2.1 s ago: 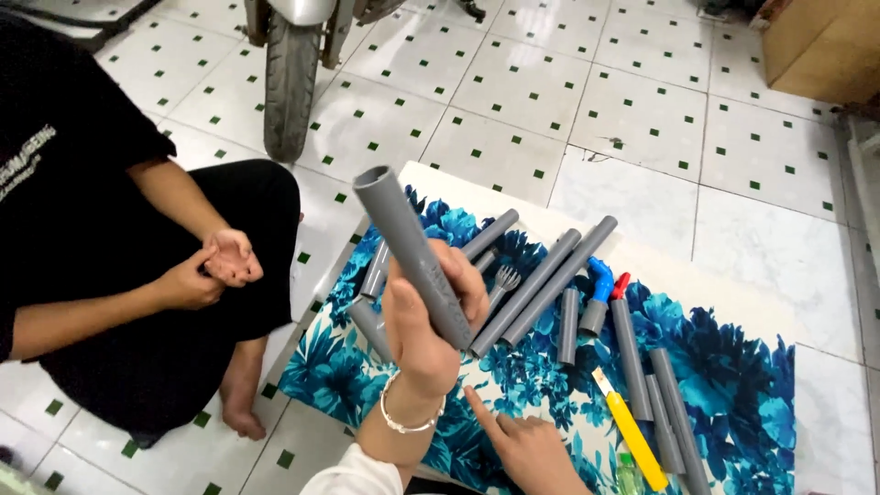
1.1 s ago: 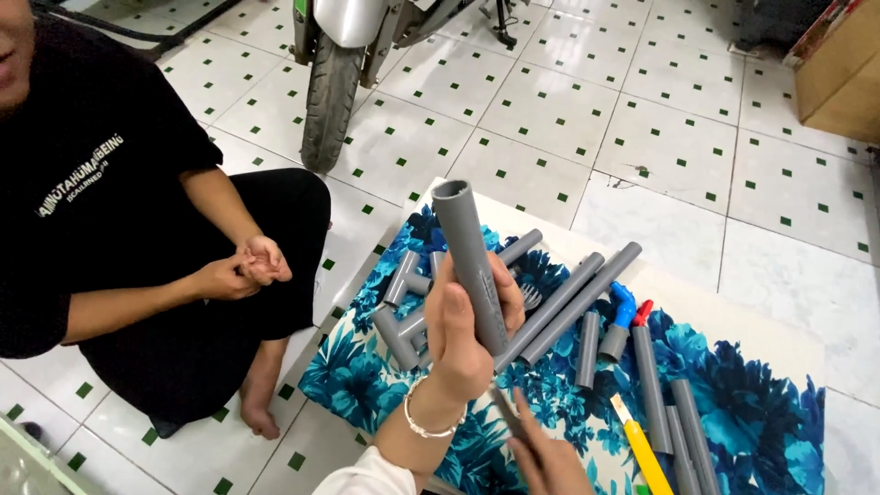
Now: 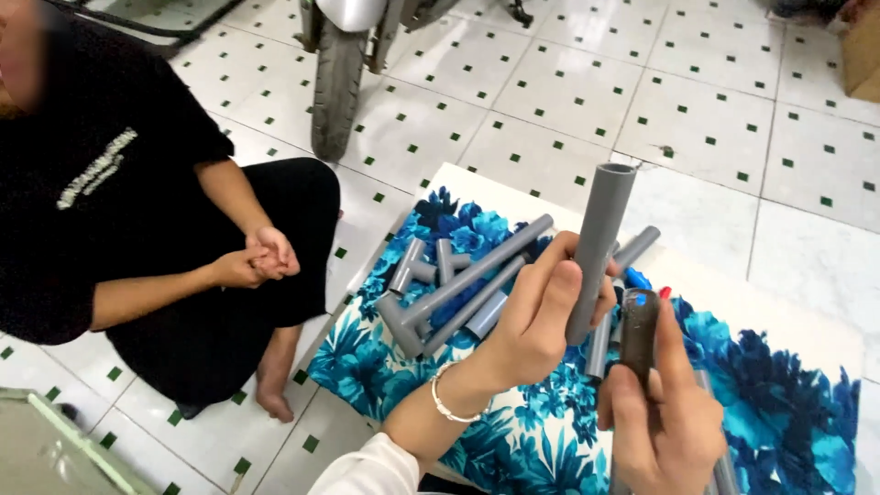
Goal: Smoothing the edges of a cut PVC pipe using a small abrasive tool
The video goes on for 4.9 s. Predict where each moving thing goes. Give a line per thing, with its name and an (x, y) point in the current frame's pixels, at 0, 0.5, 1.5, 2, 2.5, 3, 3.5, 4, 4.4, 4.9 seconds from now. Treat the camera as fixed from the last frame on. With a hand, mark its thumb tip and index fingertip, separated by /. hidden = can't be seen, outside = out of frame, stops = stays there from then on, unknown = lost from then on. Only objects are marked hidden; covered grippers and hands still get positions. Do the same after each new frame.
gray PVC pipe: (595, 254) (603, 262) (590, 260) (572, 253) (589, 255) (593, 260) (569, 256) (590, 268) (584, 257) (581, 256)
flat metal file: (631, 385) (622, 382) (598, 373) (588, 379) (598, 366) (599, 373) (584, 371) (602, 369) stops
left hand: (574, 265)/(613, 272) (579, 272)/(631, 268) (574, 278)/(602, 277) (564, 278)/(592, 272) (567, 279)/(600, 270) (574, 278)/(602, 277) (552, 278)/(587, 280) (575, 283)/(605, 281) (571, 271)/(601, 271) (565, 279)/(598, 274)
right hand: (623, 379)/(666, 306) (611, 366)/(645, 303) (589, 352)/(625, 300) (581, 356)/(615, 306) (596, 347)/(636, 296) (596, 354)/(634, 303) (579, 361)/(616, 305) (594, 352)/(637, 300) stops

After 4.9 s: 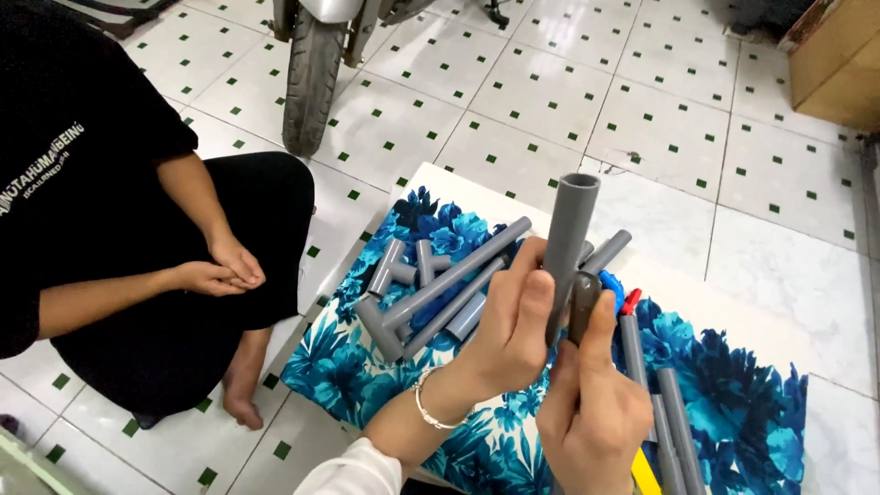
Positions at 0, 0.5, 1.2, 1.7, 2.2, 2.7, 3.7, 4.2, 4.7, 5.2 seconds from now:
gray PVC pipe: (564, 257) (563, 262) (579, 266) (573, 268) (559, 264) (561, 271) (553, 267) (573, 267) (555, 262) (550, 264)
flat metal file: (573, 364) (566, 373) (580, 369) (573, 380) (561, 381) (565, 378) (558, 386) (574, 382) (554, 391) (556, 383)
left hand: (549, 279)/(578, 275) (549, 280)/(578, 277) (561, 285)/(589, 281) (557, 285)/(586, 290) (543, 279)/(581, 287) (540, 282)/(583, 287) (532, 283)/(570, 286) (549, 288)/(583, 285) (536, 282)/(574, 275) (530, 286)/(569, 276)
right hand: (570, 352)/(610, 298) (559, 360)/(598, 306) (575, 358)/(617, 307) (562, 362)/(604, 312) (550, 364)/(588, 315) (552, 361)/(594, 310) (546, 363)/(585, 316) (561, 358)/(603, 312) (549, 364)/(585, 319) (548, 362)/(587, 312)

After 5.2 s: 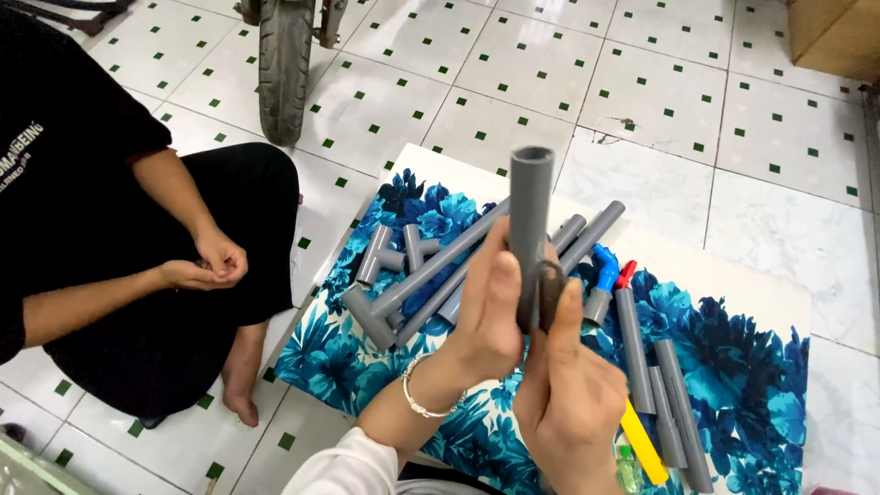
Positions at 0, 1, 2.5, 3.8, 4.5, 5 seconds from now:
gray PVC pipe: (528, 237) (520, 230) (524, 231) (533, 231) (582, 241) (593, 251)
flat metal file: (545, 357) (538, 363) (542, 362) (627, 344) (619, 325) (680, 290)
left hand: (506, 261)/(550, 247) (501, 254)/(549, 247) (503, 250)/(553, 238) (490, 236)/(563, 214) (498, 262)/(580, 199) (553, 260)/(595, 217)
right hand: (537, 337)/(572, 284) (532, 336)/(565, 285) (535, 337)/(568, 286) (633, 310)/(678, 239) (580, 321)/(600, 272) (674, 273)/(690, 239)

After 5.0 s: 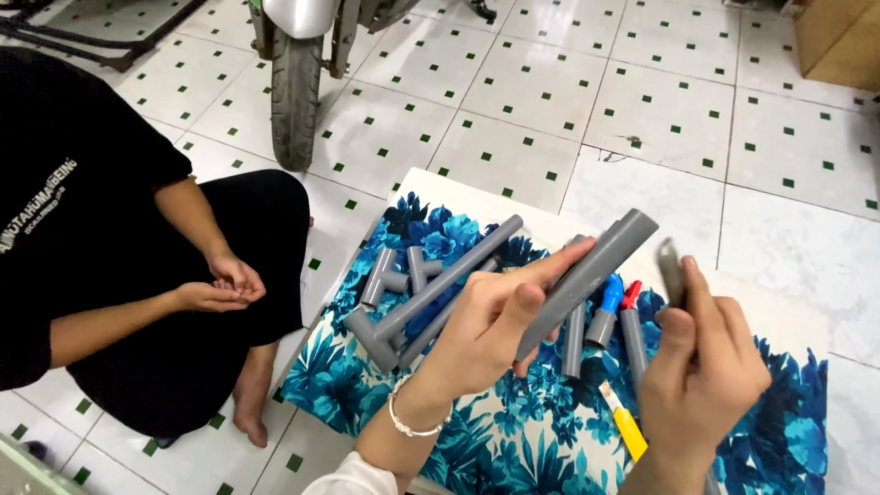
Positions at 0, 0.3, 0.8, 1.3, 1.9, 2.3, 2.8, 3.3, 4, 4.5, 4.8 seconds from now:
gray PVC pipe: (584, 282) (568, 273) (579, 285) (579, 284) (574, 290) (575, 284) (576, 280) (571, 269) (569, 279) (547, 291) (541, 299)
flat metal file: (681, 316) (656, 331) (677, 351) (667, 353) (648, 360) (636, 349) (617, 343) (608, 350) (591, 379) (645, 353) (606, 369)
left hand: (541, 293)/(589, 246) (577, 323)/(581, 242) (585, 352)/(589, 251) (589, 354)/(586, 260) (586, 364)/(585, 268) (585, 362)/(588, 264) (586, 356)/(580, 252) (605, 334)/(576, 225) (607, 350)/(566, 224) (517, 303)/(577, 240) (528, 318)/(563, 249)
right hand: (674, 300)/(689, 264) (634, 328)/(650, 279) (624, 330)/(647, 281) (617, 337)/(633, 285) (651, 341)/(643, 306) (642, 356)/(648, 307) (622, 355)/(622, 303) (612, 348)/(617, 302) (594, 356)/(611, 315) (632, 375)/(652, 322) (589, 372)/(626, 323)

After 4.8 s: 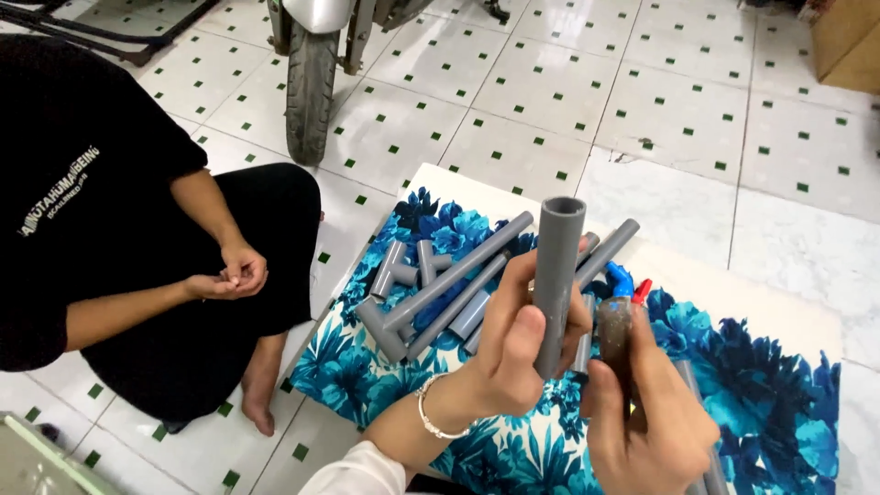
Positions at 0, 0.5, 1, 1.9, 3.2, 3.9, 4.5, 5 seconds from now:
gray PVC pipe: (553, 287) (552, 284) (534, 268) (525, 269) (521, 274) (503, 265) (512, 261) (511, 261)
flat metal file: (616, 360) (597, 357) (577, 345) (573, 332) (571, 340) (561, 338) (562, 329) (560, 327)
left hand: (540, 305)/(576, 238) (542, 311)/(562, 243) (525, 297)/(542, 222) (506, 292)/(536, 262) (501, 298)/(536, 279) (487, 290)/(527, 269) (494, 285)/(531, 267) (496, 282)/(532, 266)
right hand: (598, 363)/(637, 314) (585, 369)/(614, 319) (576, 360)/(590, 313) (577, 357)/(593, 310) (563, 351)/(586, 313) (561, 357)/(583, 317) (559, 343)/(578, 305) (562, 348)/(582, 304)

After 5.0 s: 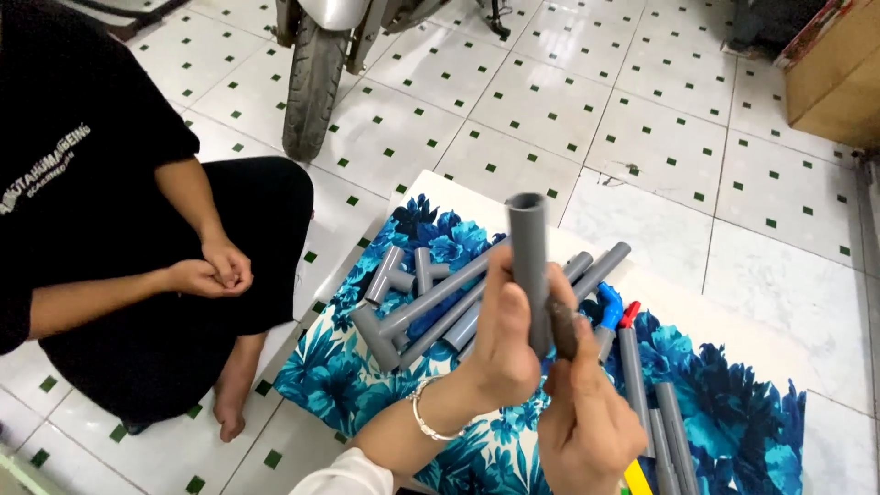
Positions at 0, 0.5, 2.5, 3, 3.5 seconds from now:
gray PVC pipe: (531, 274) (531, 269) (461, 244) stops
flat metal file: (564, 341) (563, 339) hidden hidden (549, 456)
left hand: (518, 293)/(549, 280) (518, 294)/(551, 275) (443, 251)/(480, 249) (438, 247)/(475, 235) (443, 249)/(479, 246)

